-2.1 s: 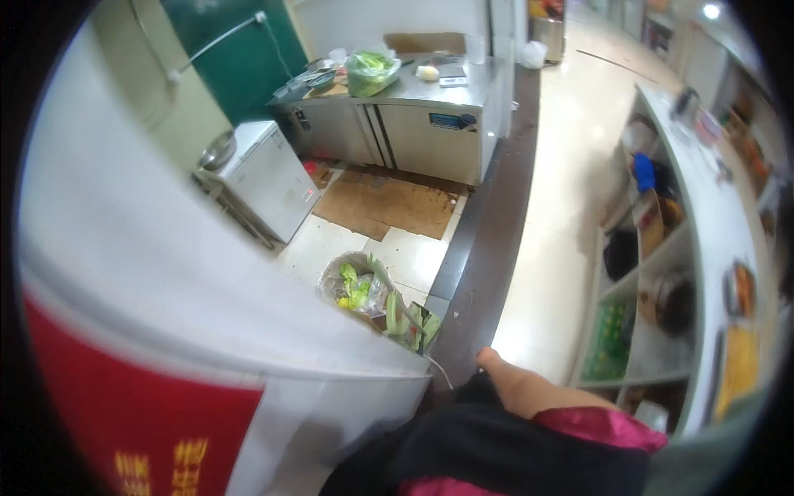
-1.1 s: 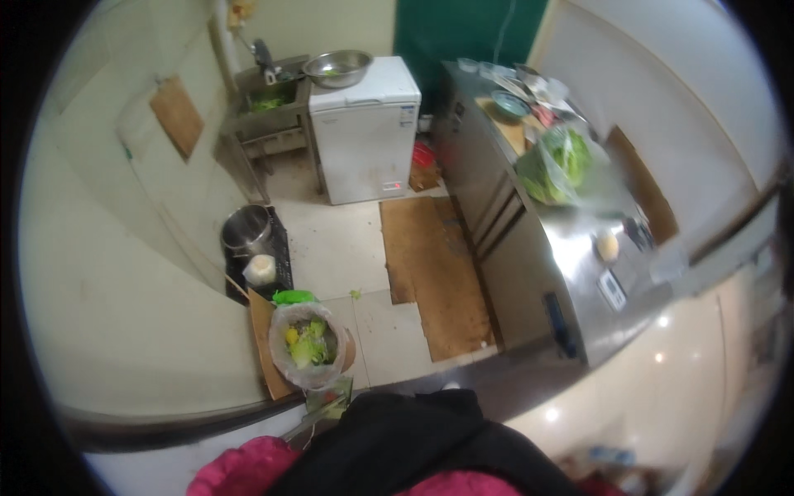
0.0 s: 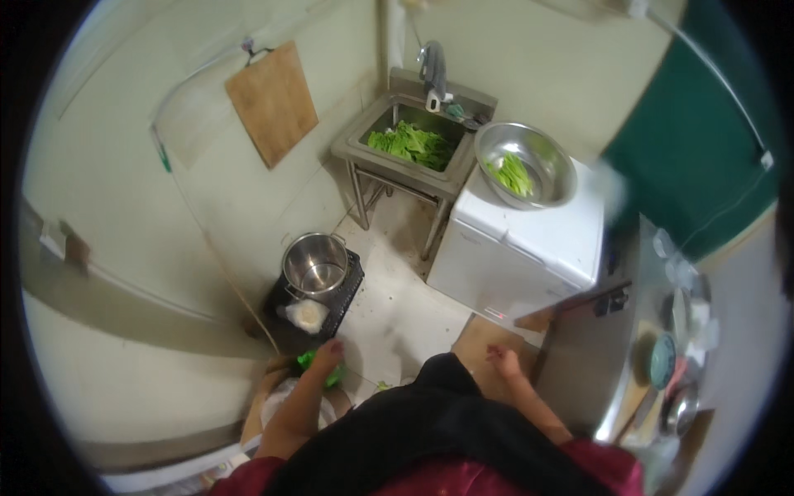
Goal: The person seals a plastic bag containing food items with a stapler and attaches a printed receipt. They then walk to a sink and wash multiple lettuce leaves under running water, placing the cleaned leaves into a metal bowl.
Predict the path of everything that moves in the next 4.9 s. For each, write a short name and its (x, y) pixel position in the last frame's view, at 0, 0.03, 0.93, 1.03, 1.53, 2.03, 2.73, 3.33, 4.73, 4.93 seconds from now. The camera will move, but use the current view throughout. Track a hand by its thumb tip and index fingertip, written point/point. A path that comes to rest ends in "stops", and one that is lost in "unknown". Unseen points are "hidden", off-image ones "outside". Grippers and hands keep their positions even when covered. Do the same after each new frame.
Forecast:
bunch of green lettuce leaves: hidden hidden hidden hidden (417, 157) (415, 152) (409, 144) (413, 137) (408, 126) (397, 140)
left hand: (342, 369)/(343, 362) (343, 348)/(345, 339) (347, 196)/(352, 195) (352, 176)/(357, 175) (359, 162)/(365, 163) (384, 145)/(389, 150) (401, 145)/(402, 146) (398, 137)/(401, 137) (406, 135)/(407, 138) (394, 146)/(393, 151)
right hand: (482, 363)/(481, 355) (485, 348)/(484, 341) (453, 106)/(451, 115) (455, 96)/(453, 105) (415, 153)/(419, 153) (420, 150)/(419, 153) (412, 145)/(413, 149) (423, 136)/(420, 137) (419, 124)/(418, 128) (426, 145)/(426, 151)

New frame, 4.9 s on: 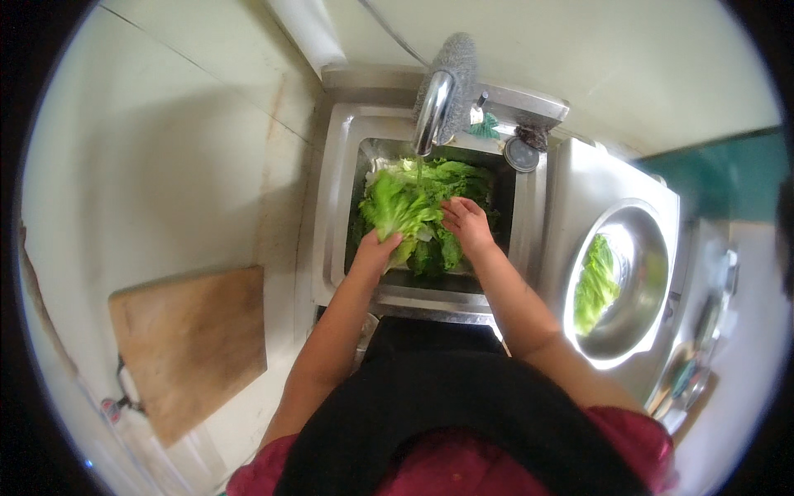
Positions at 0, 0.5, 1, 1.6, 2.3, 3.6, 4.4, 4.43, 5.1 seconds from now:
bunch of green lettuce leaves: (397, 208) (367, 250) (389, 231) (396, 213) (388, 198) (405, 194) (420, 197) (413, 197) (383, 233)
left hand: (401, 236)/(398, 229) (373, 274)/(368, 262) (398, 253)/(396, 241) (406, 225)/(412, 215) (389, 206)/(384, 199) (379, 207)/(396, 208) (419, 221)/(415, 216) (417, 221)/(414, 214) (387, 247)/(384, 241)
right hand: (451, 200)/(450, 199) (427, 186)/(428, 173) (439, 192)/(439, 183) (437, 241)/(428, 241) (426, 200)/(425, 198) (446, 180)/(443, 170) (411, 203)/(412, 207) (407, 205)/(410, 207) (443, 186)/(438, 175)

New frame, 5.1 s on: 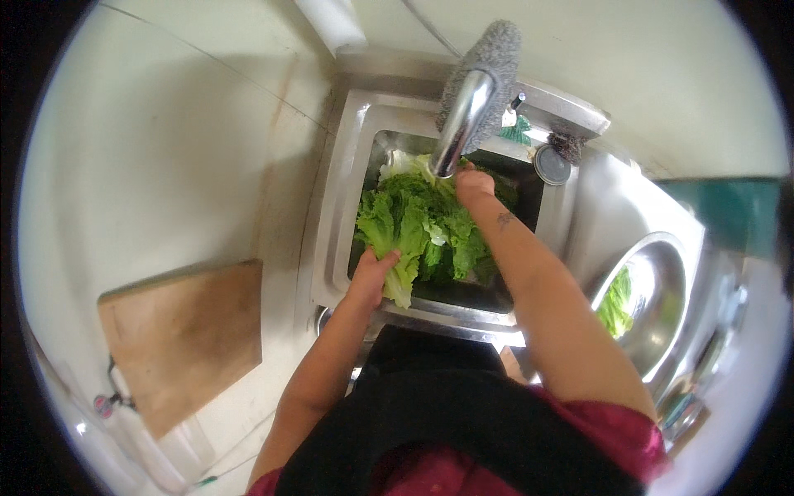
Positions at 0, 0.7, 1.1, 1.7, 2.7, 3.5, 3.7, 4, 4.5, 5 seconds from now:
bunch of green lettuce leaves: (395, 233) (402, 203) (425, 193) (442, 206) (400, 240) (428, 222) (427, 211) (433, 204) (436, 204) (455, 203)
left hand: (397, 250)/(395, 241) (408, 221)/(417, 212) (428, 205)/(428, 201) (427, 219)/(435, 217) (392, 264)/(390, 250) (424, 242)/(424, 231) (410, 221)/(424, 216) (427, 215)/(422, 209) (412, 212)/(415, 203) (427, 209)/(436, 200)
right hand: (465, 186)/(460, 173) (421, 242)/(408, 228) (448, 227)/(465, 201) (470, 201)/(477, 194) (448, 187)/(456, 169) (461, 227)/(465, 210) (452, 254)/(444, 238) (459, 262)/(453, 242) (460, 210)/(465, 201) (481, 225)/(488, 213)

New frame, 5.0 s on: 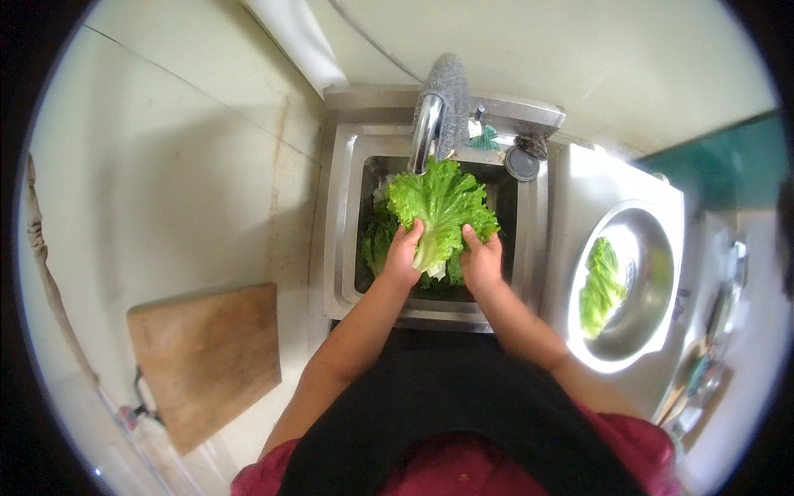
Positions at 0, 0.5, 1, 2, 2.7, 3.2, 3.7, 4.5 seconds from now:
bunch of green lettuce leaves: (439, 211) (432, 215) (436, 204) (389, 225) (414, 212) (419, 214) (426, 205) (394, 203)
left hand: (417, 220)/(424, 211) (407, 225)/(433, 221) (428, 220)/(423, 210) (389, 239)/(375, 229) (409, 221)/(412, 213) (404, 221)/(405, 216) (407, 210)/(412, 207) (391, 214)/(394, 204)
right hand: (465, 226)/(469, 215) (449, 243)/(455, 229) (455, 215)/(459, 206) (494, 209)/(485, 205) (448, 235)/(426, 217) (453, 204)/(458, 198) (462, 195)/(465, 189) (427, 202)/(433, 209)

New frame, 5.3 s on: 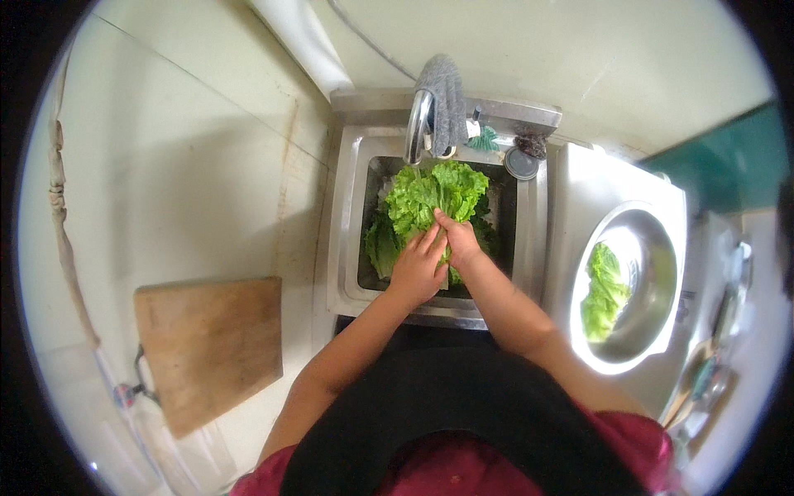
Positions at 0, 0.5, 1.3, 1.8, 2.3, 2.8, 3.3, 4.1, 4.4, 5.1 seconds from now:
bunch of green lettuce leaves: (435, 202) (441, 209) (523, 175) (519, 163) (580, 236) (619, 276) stops
bunch of green lettuce leaves: hidden hidden hidden hidden hidden hidden (448, 224) (435, 217) (414, 213) (438, 229)
left hand: (441, 263)/(443, 232) (381, 276)/(383, 258) (356, 281)/(358, 267) (358, 308)/(359, 292) (374, 317)/(378, 300) (388, 296)/(392, 283) (390, 297)/(396, 284) (437, 237)/(431, 225) (421, 224)/(420, 222) (423, 218)/(439, 219)
right hand: (437, 210)/(439, 219) (442, 223)/(446, 215) (534, 207)/(536, 181) (525, 205)/(531, 176) (606, 283)/(614, 254) (596, 293)/(600, 285) (447, 228)/(447, 215) (462, 211)/(453, 205) (448, 197)/(451, 184) (453, 249)/(454, 231)

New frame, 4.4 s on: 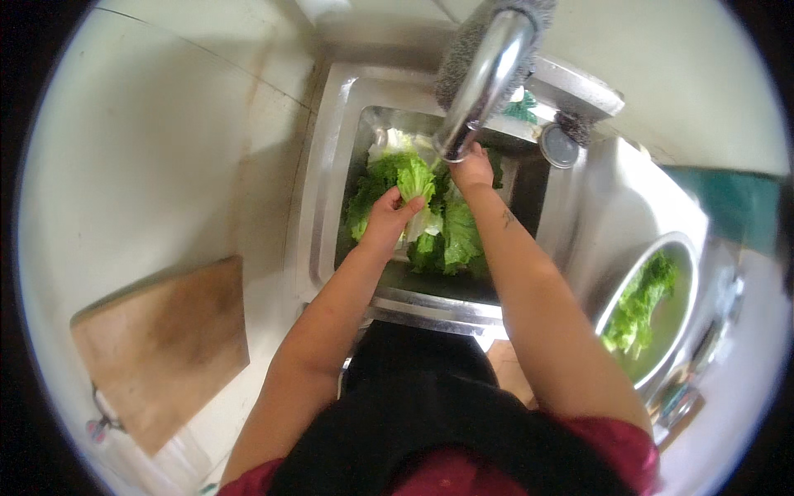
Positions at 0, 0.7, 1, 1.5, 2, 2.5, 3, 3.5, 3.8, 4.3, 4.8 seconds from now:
bunch of green lettuce leaves: (413, 182) (443, 210) (426, 194) (452, 194) (385, 195) (405, 216) (410, 217) (424, 193) (416, 181) (399, 192) (379, 198)
left hand: (421, 198)/(419, 194) (425, 194)/(445, 196) (426, 196)/(424, 190) (438, 175)/(447, 172) (382, 188)/(368, 185) (408, 205)/(410, 197) (402, 193)/(415, 199) (415, 186)/(425, 190) (416, 185)/(425, 184) (399, 195)/(407, 197) (390, 209)/(380, 199)
right hand: (453, 162)/(459, 146) (459, 237)/(464, 216) (469, 205)/(467, 196) (477, 190)/(480, 174) (449, 220)/(462, 199) (453, 216)/(450, 212) (461, 191)/(462, 200) (443, 234)/(443, 235) (464, 206)/(465, 194) (474, 177)/(475, 174) (450, 233)/(463, 216)

